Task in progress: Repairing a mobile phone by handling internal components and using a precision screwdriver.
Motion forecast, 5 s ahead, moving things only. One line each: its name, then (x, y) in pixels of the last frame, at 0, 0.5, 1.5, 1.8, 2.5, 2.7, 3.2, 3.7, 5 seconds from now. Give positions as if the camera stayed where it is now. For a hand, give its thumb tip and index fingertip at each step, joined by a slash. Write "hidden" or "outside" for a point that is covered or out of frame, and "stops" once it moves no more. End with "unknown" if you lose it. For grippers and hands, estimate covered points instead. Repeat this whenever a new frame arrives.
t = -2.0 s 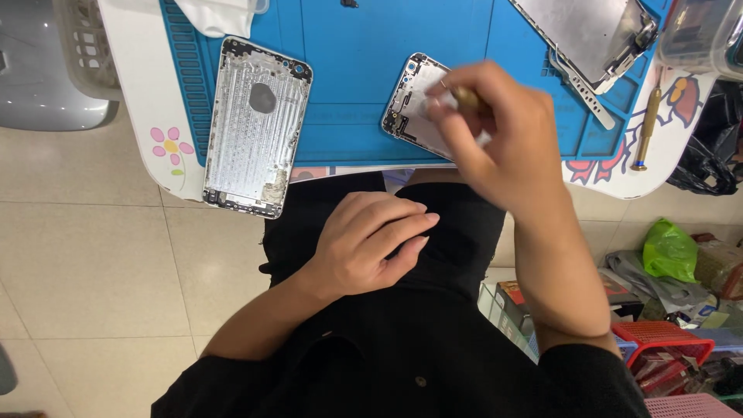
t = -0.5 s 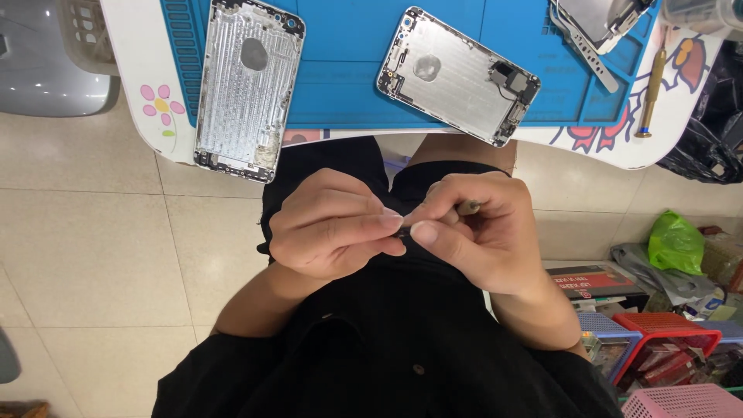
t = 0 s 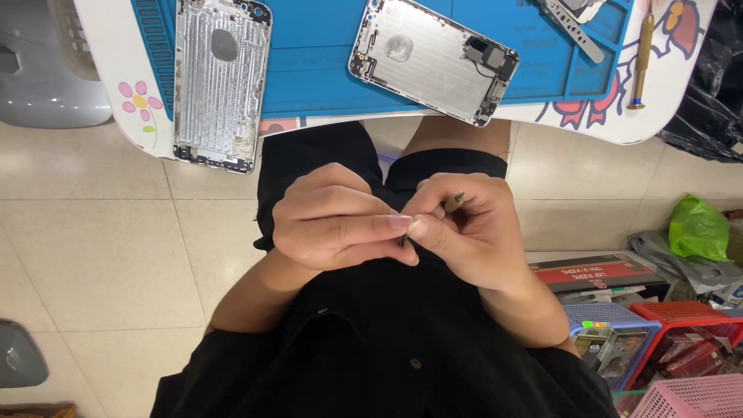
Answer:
gold precision screwdriver with dark band: (453, 204) (452, 216) (460, 135) (436, 73) (424, 74) (421, 74) (450, 69) (451, 155) (457, 227)
small black phone component: (404, 238) (404, 239) (403, 162) (394, 142) (373, 93) (371, 91) (390, 100) (389, 177) (399, 249)
left hand: (417, 256)/(403, 218) (414, 243)/(412, 219) (396, 191)/(388, 167) (392, 156)/(381, 138) (377, 143)/(374, 102) (378, 141)/(373, 99) (376, 132)/(362, 102) (374, 198)/(379, 174) (405, 273)/(382, 247)
right hand: (408, 221)/(413, 226) (415, 228)/(417, 229) (419, 153)/(422, 147) (392, 81)/(400, 76) (387, 78)/(404, 81) (386, 78)/(402, 83) (403, 91)/(412, 83) (404, 183)/(402, 168) (415, 236)/(407, 236)

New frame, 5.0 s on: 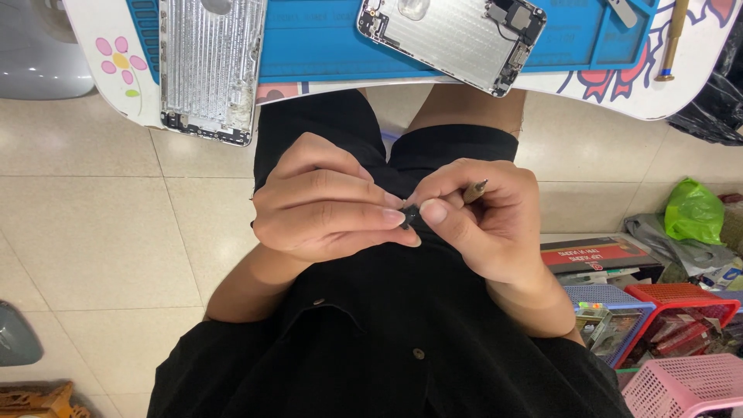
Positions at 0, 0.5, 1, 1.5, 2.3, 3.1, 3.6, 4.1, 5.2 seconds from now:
silver phone housing with speaker and cables: (450, 30) (450, 30) (450, 30) (450, 30) (450, 30) (450, 30) (450, 30) (450, 30) (434, 1)
gold precision screwdriver with dark band: (472, 194) (462, 193) (468, 191) (469, 180) (463, 185) (469, 220) (468, 178) (562, 84) (513, 117)
small black phone component: (411, 216) (406, 214) (410, 196) (412, 199) (403, 206) (404, 187) (427, 178) (516, 71) (467, 107)
left hand: (418, 241)/(394, 211) (423, 233)/(401, 196) (409, 209)/(403, 179) (419, 217)/(401, 188) (398, 224)/(399, 189) (402, 184)/(400, 175) (415, 178)/(420, 169) (411, 105)/(417, 71) (428, 94)/(409, 22)
right hand: (427, 204)/(419, 204) (421, 203)/(417, 207) (422, 205)/(424, 205) (426, 191)/(421, 191) (410, 214)/(411, 192) (411, 183)/(425, 182) (431, 180)/(431, 173) (523, 67)/(530, 66) (481, 109)/(487, 105)

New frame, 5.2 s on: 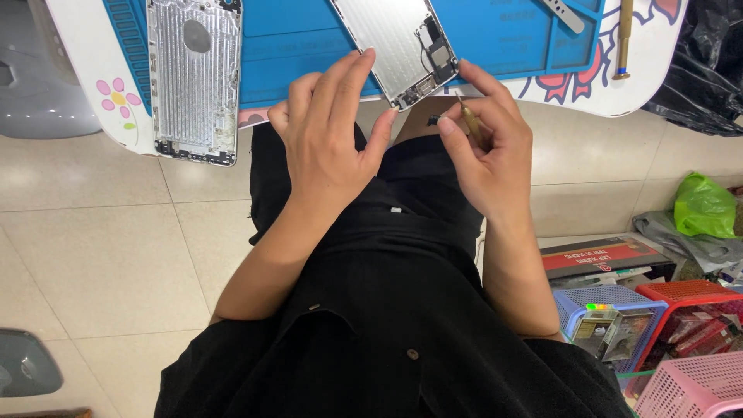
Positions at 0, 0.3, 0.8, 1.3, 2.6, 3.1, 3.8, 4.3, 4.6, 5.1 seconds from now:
gold precision screwdriver with dark band: (475, 128) (458, 140) (477, 127) (439, 168) (429, 254) (433, 242) (431, 232) (426, 193) (420, 168) (434, 125)
small black phone component: (433, 121) (415, 135) (431, 122) (394, 158) (384, 263) (389, 257) (393, 247) (389, 204) (382, 177) (390, 135)
left hand: (394, 112)/(367, 52) (384, 97)/(351, 38) (386, 108)/(378, 80) (388, 158)/(382, 140) (382, 270)/(373, 269) (385, 263)/(372, 269) (388, 253)/(381, 250) (380, 217)/(372, 210) (373, 184)/(364, 172) (381, 136)/(369, 120)
right hand: (446, 122)/(451, 118) (428, 135)/(436, 130) (447, 123)/(448, 111) (407, 168)/(406, 158) (396, 263)/(395, 256) (399, 247)/(400, 242) (401, 244)/(396, 238) (404, 199)/(399, 193) (397, 176)/(392, 169) (399, 138)/(400, 131)

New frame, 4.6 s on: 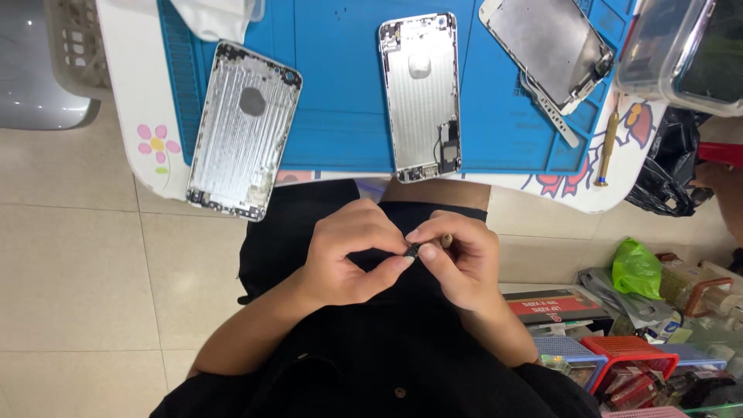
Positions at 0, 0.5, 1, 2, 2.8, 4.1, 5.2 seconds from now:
gold precision screwdriver with dark band: (446, 242) (469, 209) (511, 219) (442, 222) (446, 240) (468, 293) (454, 237)
small black phone component: (412, 250) (429, 216) (478, 228) (391, 230) (419, 250) (428, 306) (420, 238)
left hand: (407, 260)/(401, 249) (422, 218)/(415, 206) (469, 231)/(466, 216) (383, 226)/(391, 202) (409, 245)/(405, 232) (432, 311)/(432, 305) (410, 241)/(435, 224)
right hand: (423, 246)/(418, 238) (433, 216)/(434, 209) (486, 227)/(485, 217) (405, 229)/(414, 227) (416, 257)/(417, 247) (454, 304)/(435, 293) (425, 245)/(431, 240)

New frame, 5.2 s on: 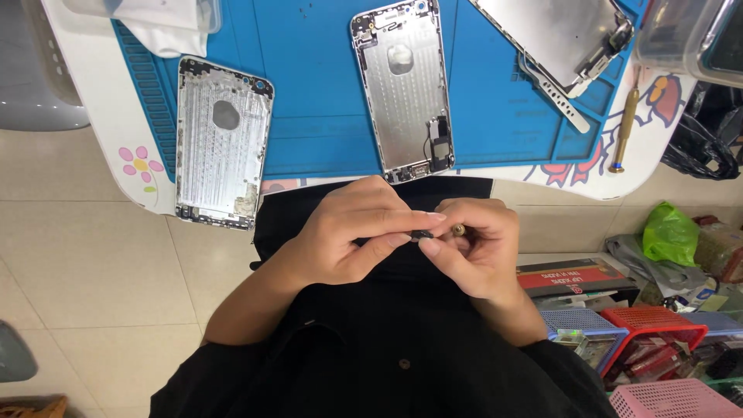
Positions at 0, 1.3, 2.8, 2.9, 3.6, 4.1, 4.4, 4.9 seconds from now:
gold precision screwdriver with dark band: (459, 231) (454, 237) (461, 182) (459, 184) (446, 65) (421, 36) (418, 42) (409, 58)
small black phone component: (420, 235) (414, 244) (402, 188) (401, 188) (385, 63) (369, 27) stops
left hand: (408, 239)/(434, 223) (414, 237)/(411, 220) (404, 204)/(393, 180) (399, 204)/(391, 175) (382, 132)/(374, 99) (386, 114)/(365, 51) (392, 106)/(363, 34) (394, 105)/(365, 31)
right hand: (426, 240)/(434, 234) (415, 257)/(415, 239) (412, 182)/(426, 157) (404, 189)/(415, 164) (405, 73)/(410, 48) (383, 40)/(385, 8) (391, 39)/(384, 8) (390, 50)/(385, 7)

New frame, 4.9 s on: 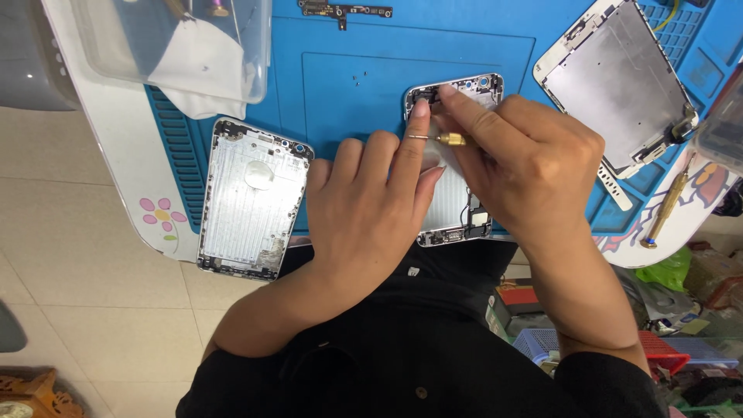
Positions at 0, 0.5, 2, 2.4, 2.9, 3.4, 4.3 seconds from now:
gold precision screwdriver with dark band: (467, 140) (471, 147) (473, 148) (510, 148) (501, 65) (465, 50) (550, 65)
right hand: (444, 124)/(450, 90) (449, 141)/(438, 93) (447, 146)/(440, 93) (459, 143)/(473, 84) (429, 144)/(458, 27) (416, 60)/(427, 60) (491, 71)/(496, 75)

